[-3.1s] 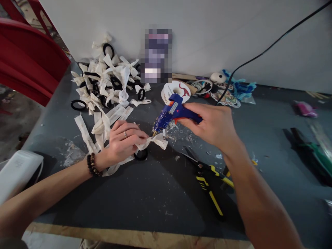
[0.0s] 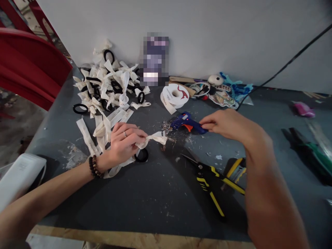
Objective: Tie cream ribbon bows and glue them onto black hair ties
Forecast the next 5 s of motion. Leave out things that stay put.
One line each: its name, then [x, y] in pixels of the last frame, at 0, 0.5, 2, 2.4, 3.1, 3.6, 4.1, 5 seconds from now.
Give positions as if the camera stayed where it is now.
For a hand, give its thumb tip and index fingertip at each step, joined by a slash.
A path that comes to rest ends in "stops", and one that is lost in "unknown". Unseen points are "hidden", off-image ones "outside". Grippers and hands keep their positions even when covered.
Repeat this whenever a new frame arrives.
cream ribbon bow: [151, 138] [147, 132] [149, 135] [154, 143] [153, 142] stops
black hair tie: [141, 156] [141, 156] [163, 168] [160, 127] [153, 129] [153, 130] [153, 131] [154, 134]
left hand: [144, 135]/[142, 144] [138, 130]/[140, 139] [138, 134]/[142, 140] [142, 138]/[147, 147] [142, 137]/[145, 146] [142, 137]/[144, 145] [141, 137]/[144, 144] [139, 137]/[144, 143]
right hand: [206, 126]/[199, 128] [204, 124]/[199, 127] [170, 175]/[169, 176] [162, 133]/[165, 133] [157, 136]/[154, 137] [158, 138]/[155, 139] [158, 139]/[155, 140] [157, 140]/[153, 145]

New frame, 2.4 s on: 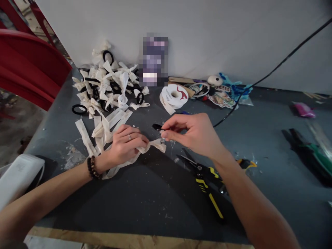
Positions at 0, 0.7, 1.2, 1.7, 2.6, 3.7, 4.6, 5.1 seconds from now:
black hair tie: [158, 128] [151, 130] [151, 131] [151, 132] [152, 135] [150, 136] stops
left hand: [140, 138]/[145, 148] [140, 137]/[143, 146] [140, 138]/[142, 146] [139, 137]/[142, 145] [137, 138]/[142, 144] [145, 146]/[146, 133] [141, 139]/[134, 141] [141, 140]/[134, 144]
right hand: [160, 134]/[163, 133] [155, 137]/[152, 138] [156, 139]/[153, 140] [156, 140]/[153, 141] [156, 141]/[151, 146] [156, 142]/[153, 144] [154, 138]/[151, 142] [154, 139]/[152, 141]

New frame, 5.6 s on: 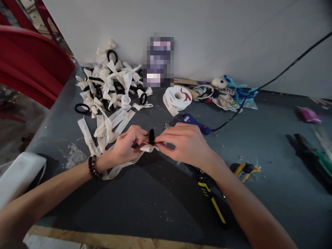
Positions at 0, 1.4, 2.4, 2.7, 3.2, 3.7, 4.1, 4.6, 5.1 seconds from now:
cream ribbon bow: [150, 147] [148, 140] [147, 138] [148, 137] [148, 140] [147, 139] [147, 139] stops
black hair tie: [151, 137] [154, 131] [148, 131] [148, 131] [148, 134] [147, 133] [148, 134] hidden hidden
left hand: [142, 142]/[137, 146] [148, 143]/[143, 127] [150, 139]/[139, 129] [150, 139]/[138, 128] [151, 143]/[138, 130] [151, 143]/[138, 132] [150, 143]/[139, 132] [151, 141]/[135, 129] [149, 137]/[132, 125]
right hand: [158, 140]/[156, 144] [155, 137]/[154, 140] [154, 136]/[153, 139] [157, 134]/[154, 135] [155, 138]/[153, 142] [156, 138]/[152, 142] [157, 137]/[153, 144] [156, 148]/[150, 151] [160, 144]/[154, 143]

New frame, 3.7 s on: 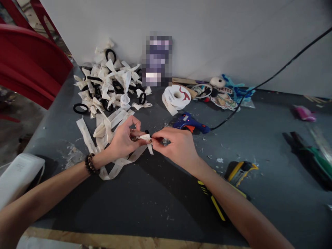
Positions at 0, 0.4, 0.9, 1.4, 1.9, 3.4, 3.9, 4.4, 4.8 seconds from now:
cream ribbon bow: [147, 139] [146, 139] [148, 137] [146, 136] [148, 130] hidden [103, 62] hidden hidden
cream ribbon strip: hidden hidden hidden hidden hidden [113, 158] [113, 158] [113, 158] [121, 154]
left hand: [151, 143]/[138, 132] [150, 142]/[139, 132] [151, 141]/[134, 129] [149, 137]/[132, 125] [145, 128]/[138, 119] unknown
right hand: [156, 138]/[152, 142] [156, 137]/[153, 143] [156, 148]/[150, 151] [160, 143]/[154, 143] [159, 133]/[163, 121] [142, 184]/[143, 186] [139, 174]/[140, 175] [134, 167]/[130, 158] [142, 151]/[143, 154]

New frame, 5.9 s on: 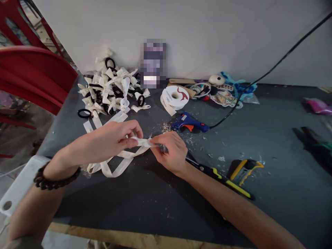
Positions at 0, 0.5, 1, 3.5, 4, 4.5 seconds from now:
cream ribbon strip: [143, 142] [143, 143] [140, 144] [123, 148] [123, 162] [141, 154]
left hand: [137, 140]/[139, 141] [134, 140]/[133, 147] [133, 140]/[132, 149] unknown
right hand: [151, 143]/[151, 144] [152, 144]/[150, 145] [149, 146]/[149, 151] [159, 154]/[162, 156] unknown

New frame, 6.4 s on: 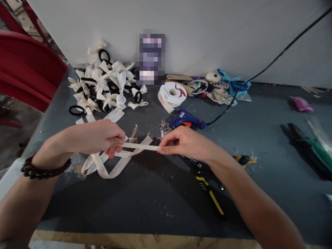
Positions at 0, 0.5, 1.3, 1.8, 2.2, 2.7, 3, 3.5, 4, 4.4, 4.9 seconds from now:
cream ribbon strip: [136, 146] [140, 147] [137, 151] [138, 168] [159, 160] [152, 139] [151, 140] [158, 148] [162, 146] [161, 149] [160, 144]
left hand: [119, 144]/[115, 154] [123, 147]/[116, 155] [112, 157]/[107, 166] [113, 189]/[107, 180] [149, 145]/[143, 157] [136, 140]/[137, 139] [140, 141]/[133, 137] [159, 139]/[152, 140] [166, 149]/[156, 139] [165, 155]/[159, 153] [159, 149]/[149, 147]
right hand: [155, 154]/[159, 155] [166, 155]/[170, 156] [162, 151]/[168, 154] [153, 169]/[158, 170] [195, 179]/[191, 177] [176, 143]/[174, 138] [166, 144]/[167, 138] [164, 144]/[165, 140] [159, 146]/[170, 145] [159, 148]/[175, 143] [170, 140]/[169, 139]

